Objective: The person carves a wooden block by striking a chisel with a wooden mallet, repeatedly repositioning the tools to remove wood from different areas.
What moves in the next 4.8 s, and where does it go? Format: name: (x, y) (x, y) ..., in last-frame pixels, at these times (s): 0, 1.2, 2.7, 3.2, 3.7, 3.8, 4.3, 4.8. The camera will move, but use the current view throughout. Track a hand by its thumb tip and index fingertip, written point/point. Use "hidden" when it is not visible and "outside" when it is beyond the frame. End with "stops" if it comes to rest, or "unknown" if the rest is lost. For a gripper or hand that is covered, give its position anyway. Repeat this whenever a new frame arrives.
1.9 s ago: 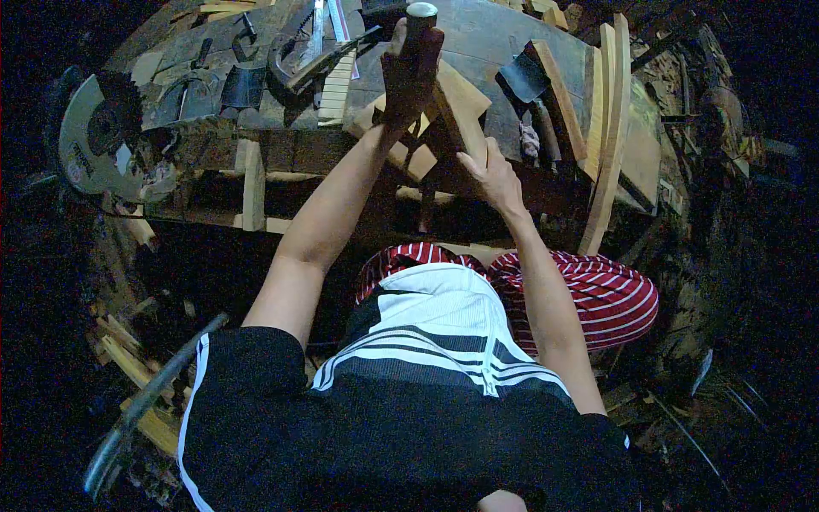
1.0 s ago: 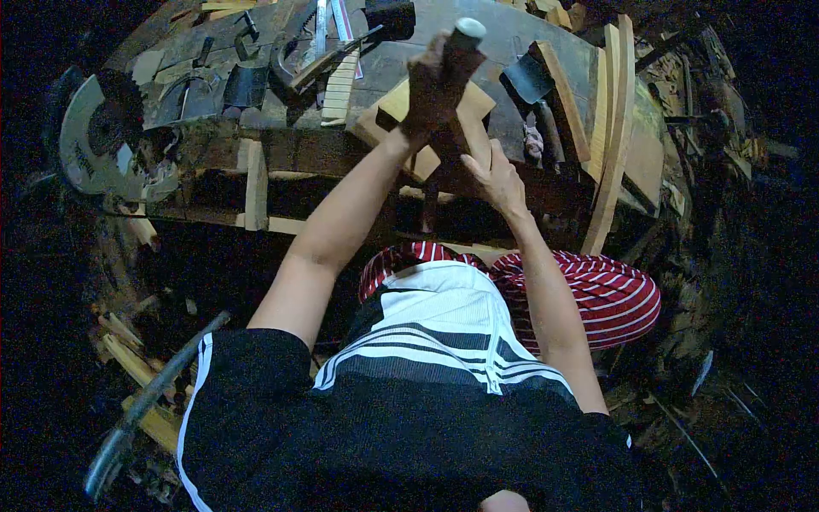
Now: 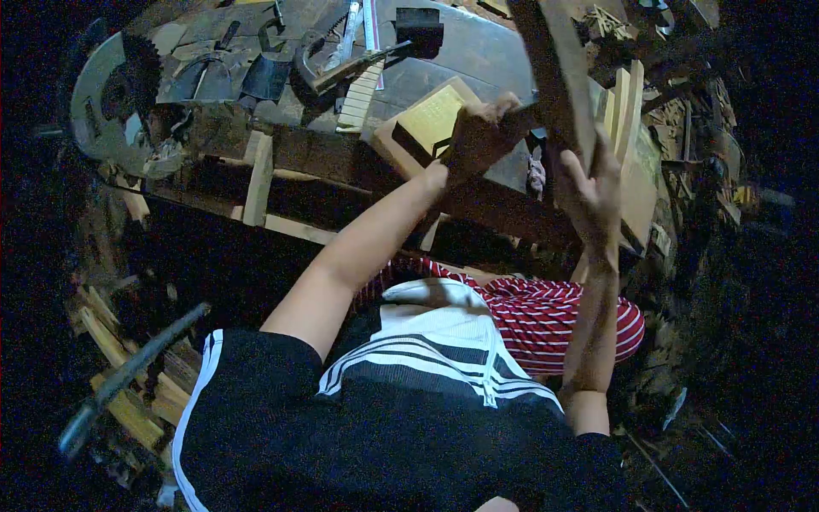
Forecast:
wood-handled chisel: (493, 129) (393, 88) (420, 78) (425, 78) (429, 99) (430, 107) (430, 94) (415, 82)
wooden stick mallet: (563, 83) (485, 145) (484, 149) (485, 149) (505, 41) (477, 69) (554, 76) (484, 126)
left hand: (531, 126)/(515, 113) (400, 73)/(398, 58) (437, 58)/(424, 48) (439, 57)/(435, 48) (448, 77)/(435, 56) (448, 79)/(442, 57) (417, 83)/(432, 63) (441, 55)/(423, 44)
right hand: (564, 147)/(582, 120) (478, 182)/(501, 179) (477, 184)/(499, 179) (479, 184)/(500, 178) (515, 114)/(543, 67) (496, 130)/(516, 93) (548, 121)/(569, 87) (479, 156)/(497, 152)

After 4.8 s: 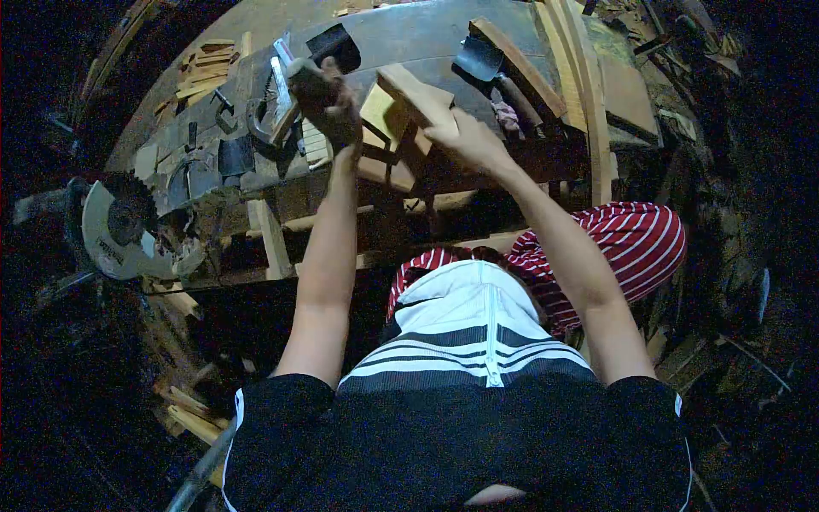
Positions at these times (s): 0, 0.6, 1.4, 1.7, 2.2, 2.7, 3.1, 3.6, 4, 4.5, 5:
wood-handled chisel: (331, 101) (313, 122) (312, 115) (314, 121) (330, 117) (329, 127) (334, 126) (339, 126) (310, 151) (322, 136) (343, 117)
wooden stick mallet: (420, 100) (422, 112) (423, 114) (424, 115) (422, 114) (423, 111) (318, 96) (339, 76) (422, 111) stops
left hand: (337, 67)/(319, 66) (256, 110)/(276, 103) (288, 81)/(286, 91) (304, 83)/(306, 97) (330, 81)/(330, 92) (341, 92)/(338, 98) (343, 100)/(345, 96) (362, 102)/(352, 98) (285, 119)/(289, 129) (290, 100)/(296, 111) (338, 97)/(336, 98)
right hand: (427, 129)/(449, 116) (434, 149)/(456, 129) (431, 152)/(453, 128) (433, 152)/(456, 133) (434, 151)/(457, 128) (431, 145)/(454, 127) (372, 125)/(383, 78) (377, 130)/(396, 91) (434, 150)/(459, 125) stops

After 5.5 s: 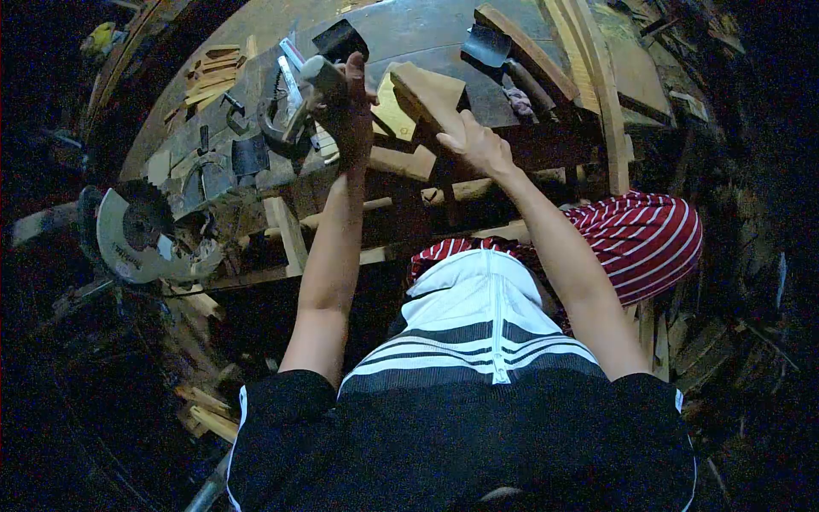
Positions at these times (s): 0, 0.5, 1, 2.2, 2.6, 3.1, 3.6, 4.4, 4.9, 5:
wood-handled chisel: (344, 99) (363, 96) (351, 95) (405, 113) (416, 122) (402, 126) (343, 106) (333, 77) (349, 71) (350, 70)
wooden stick mallet: (431, 102) (432, 102) (429, 102) (469, 20) (447, 63) (485, 32) (426, 91) (431, 102) stops
left hand: (354, 62)/(356, 77) (372, 58)/(372, 69) (364, 59)/(362, 71) (429, 96)/(414, 90) (441, 106)/(435, 97) (434, 109)/(418, 95) (322, 102)/(332, 82) (339, 51)/(331, 57) (344, 45)/(337, 46) (342, 47)/(341, 46)
right hand: (438, 137)/(464, 121) (439, 137)/(464, 120) (436, 139)/(463, 118) (459, 70)/(464, 82) (482, 164)/(501, 95) (457, 160)/(471, 93) (437, 129)/(465, 117) (440, 141)/(466, 121) stops

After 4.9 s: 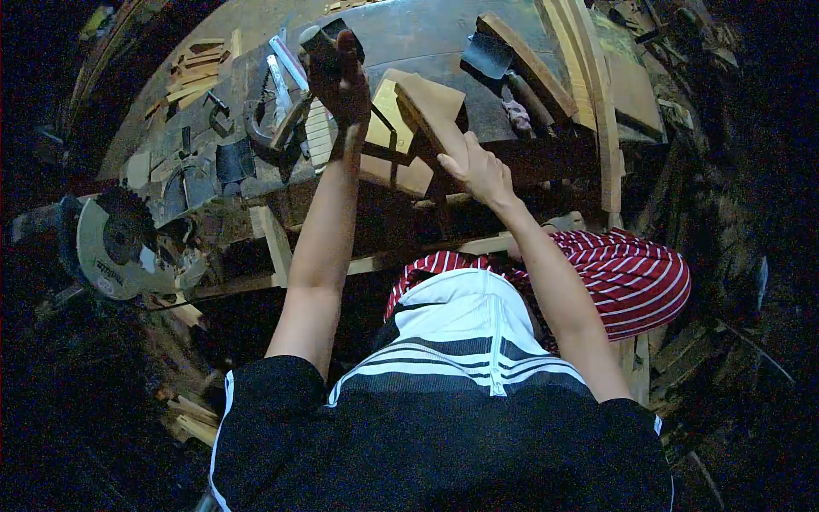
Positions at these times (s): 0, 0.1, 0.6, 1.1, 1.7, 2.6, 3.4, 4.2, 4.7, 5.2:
wood-handled chisel: (344, 78) (345, 78) (347, 90) (347, 86) (352, 85) (373, 108) (371, 105) (316, 119) (313, 122) (313, 134)
wooden stick mallet: (434, 116) (434, 118) (433, 118) (433, 118) (433, 119) (338, 55) (421, 42) (431, 122) stops
left hand: (340, 48)/(333, 49) (339, 52)/(337, 50) (352, 59)/(333, 52) (348, 56)/(340, 57) (361, 47)/(346, 52) (341, 84)/(350, 64) (383, 70)/(363, 63) (262, 98)/(291, 101) (290, 97)/(305, 98) (287, 98)/(301, 112)
right hand: (441, 158)/(468, 140) (442, 159)/(469, 141) (440, 161)/(467, 141) (441, 161)/(468, 142) (441, 162)/(469, 146) (387, 99)/(410, 66) (416, 92)/(434, 36) (443, 162)/(459, 122) stops

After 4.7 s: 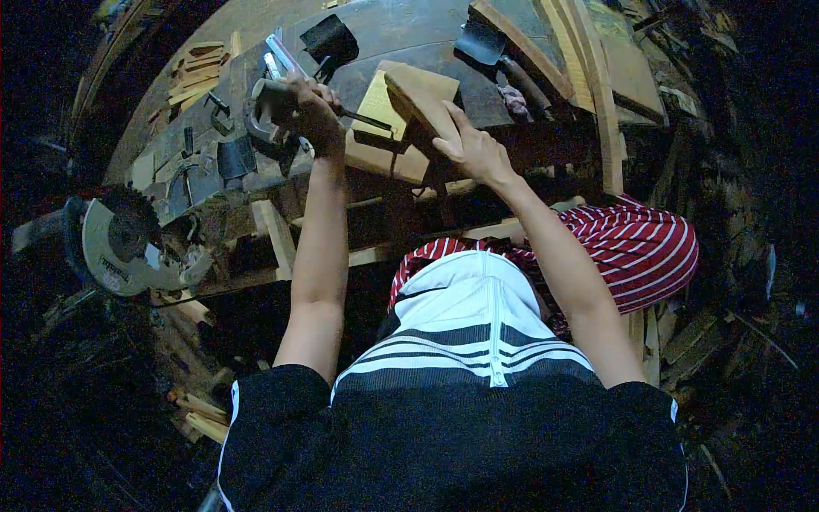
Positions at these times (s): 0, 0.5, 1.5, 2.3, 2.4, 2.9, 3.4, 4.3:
wood-handled chisel: (314, 106) (313, 115) hidden (309, 143) (305, 145) (338, 70) (459, 112) (445, 114)
wooden stick mallet: (424, 105) (425, 104) (276, 59) (423, 102) (423, 102) (423, 101) (418, 91) (414, 88)
left hand: (291, 82)/(305, 84) (289, 82)/(302, 95) (336, 105)/(345, 95) (260, 129)/(284, 127) (250, 136)/(274, 133) (336, 49)/(343, 55) (509, 102)/(489, 91) (486, 103)/(477, 89)
right hand: (437, 142)/(452, 104) (437, 143)/(452, 103) (364, 131)/(335, 46) (437, 139)/(452, 103) (438, 137)/(454, 102) (436, 138)/(451, 103) (451, 143)/(452, 123) (446, 140)/(460, 124)

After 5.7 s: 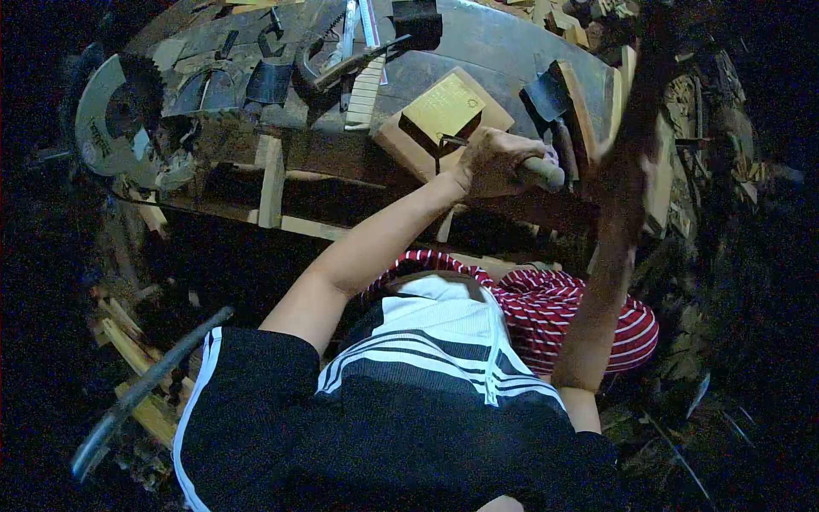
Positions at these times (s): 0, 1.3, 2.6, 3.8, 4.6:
wood-handled chisel: (504, 157) (451, 91) (457, 71) (477, 88) (472, 92)
wooden stick mallet: (640, 102) (501, 116) (484, 124) (600, 111) (534, 81)
left hand: (535, 182)/(545, 158) (485, 71)/(474, 86) (487, 49)/(470, 47) (505, 82)/(488, 84) (501, 87)/(487, 85)
right hand: (634, 152)/(617, 151) (495, 150)/(517, 129) (491, 157)/(491, 143) (566, 99)/(574, 79) (517, 131)/(537, 119)

